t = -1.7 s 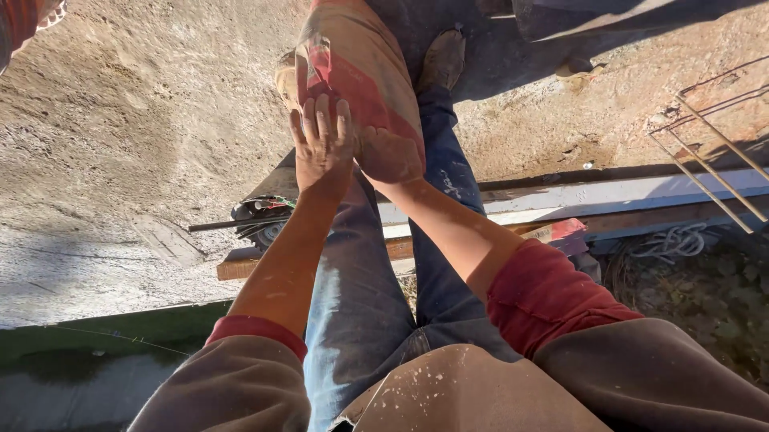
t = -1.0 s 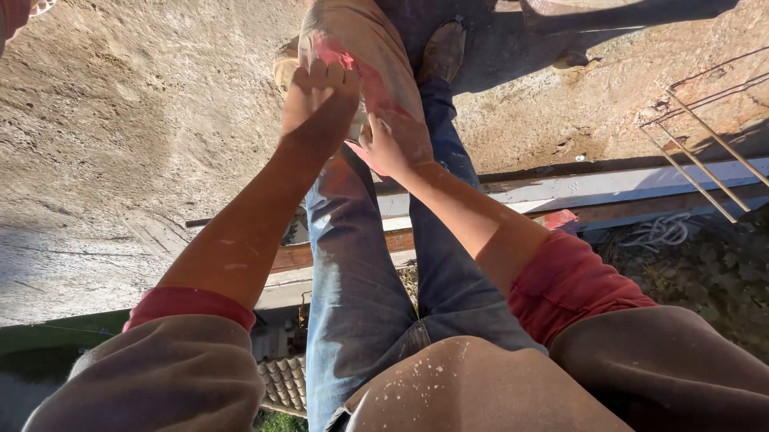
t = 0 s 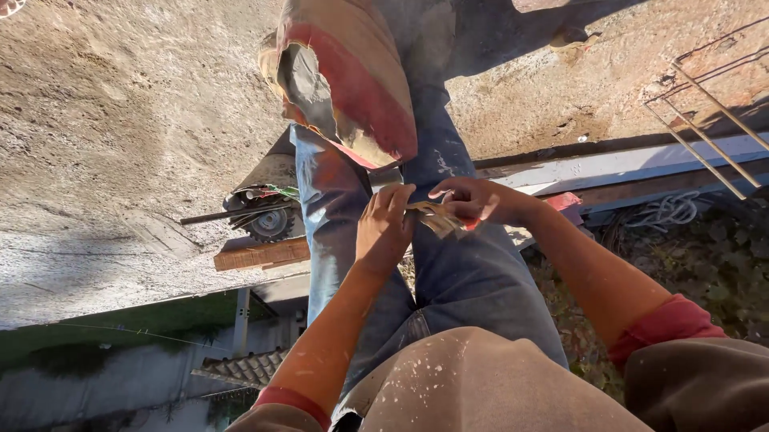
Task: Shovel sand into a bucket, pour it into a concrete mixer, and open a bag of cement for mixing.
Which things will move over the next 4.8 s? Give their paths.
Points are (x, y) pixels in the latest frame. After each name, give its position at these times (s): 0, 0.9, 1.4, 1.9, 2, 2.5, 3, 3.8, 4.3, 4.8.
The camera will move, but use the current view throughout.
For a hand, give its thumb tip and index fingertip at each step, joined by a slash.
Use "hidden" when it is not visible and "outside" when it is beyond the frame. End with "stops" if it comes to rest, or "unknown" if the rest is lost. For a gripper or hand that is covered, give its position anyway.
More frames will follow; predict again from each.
brown and red paper cement bag: (346, 78) (334, 84) (328, 81) (339, 90) (336, 87) (352, 92) (349, 98) (342, 87) (342, 87) (344, 79)
torn pale paper scrap: hidden hidden hidden hidden hidden hidden (381, 164) (398, 238) hidden hidden
left hand: (414, 209)/(406, 189) (329, 164)/(330, 158) (374, 149)/(371, 143) (373, 197)/(367, 193) (383, 195)/(366, 188) (400, 171)/(397, 167) (393, 192)/(395, 185) (397, 277)/(395, 279) (334, 145)/(311, 148) (325, 127)/(330, 130)
right hand: (445, 202)/(436, 197) (368, 139)/(371, 134) (367, 155)/(368, 140) (407, 110)/(411, 103) (399, 130)/(402, 117) (411, 177)/(405, 159) (405, 178)/(399, 173) (399, 228)/(397, 233) (470, 152)/(505, 121) (408, 123)/(414, 120)

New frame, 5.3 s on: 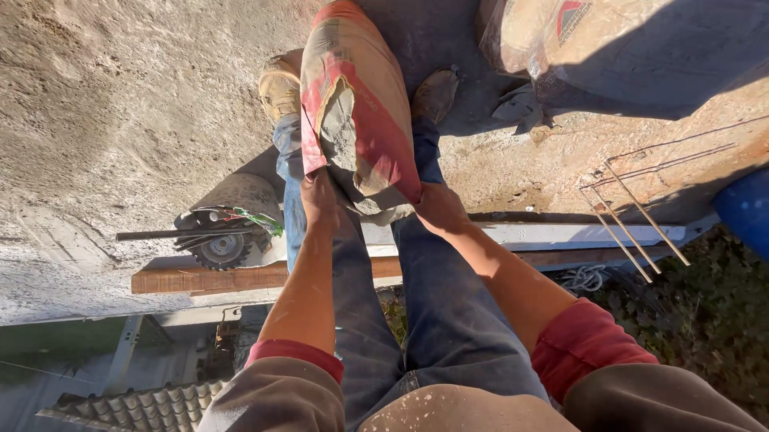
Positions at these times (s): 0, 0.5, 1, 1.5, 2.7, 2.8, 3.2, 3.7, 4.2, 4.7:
brown and red paper cement bag: (354, 114) (371, 157) (417, 250) (384, 105) (376, 85) (381, 98) (376, 104) (370, 88) (366, 85) (360, 78)
left hand: (320, 164)/(330, 166) (338, 197)/(340, 198) (337, 266)/(346, 290) (292, 36)/(290, 96) outside outside outside outside outside outside
right hand: (403, 191)/(406, 189) (431, 241)/(434, 236) (494, 334)/(482, 326) (498, 85)/(494, 128) (440, 25)/(427, 20) (426, 41)/(414, 35) (406, 48)/(393, 42) (400, 33)/(385, 26) (406, 16)/(389, 16) outside

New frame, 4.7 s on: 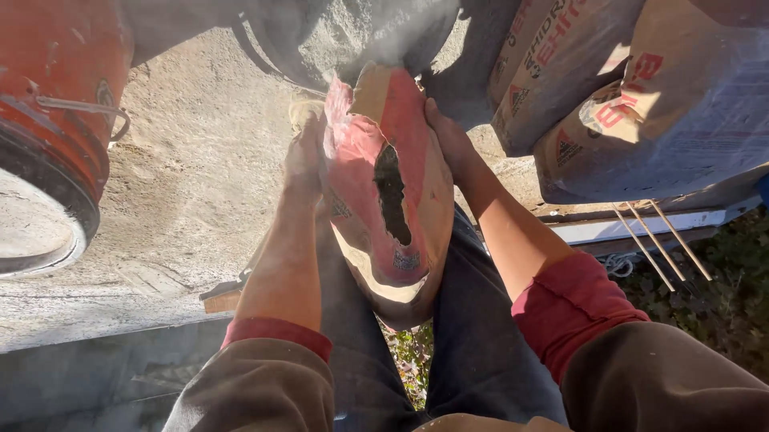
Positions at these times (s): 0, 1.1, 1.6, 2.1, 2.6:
brown and red paper cement bag: (387, 198) (388, 205) (376, 179) (364, 211) (364, 211)
grey bucket with wire handle: (348, 30) (348, 30) (348, 30) (348, 30) (347, 46)
left hand: (314, 117)/(331, 115) (321, 137)/(335, 150) (329, 196)/(338, 186) (248, 99)/(237, 87) (330, 95)/(332, 105)
right hand: (436, 101)/(408, 115) (447, 129)/(415, 127) (443, 178)/(433, 170) (424, 219)/(414, 195) outside/(502, 410)

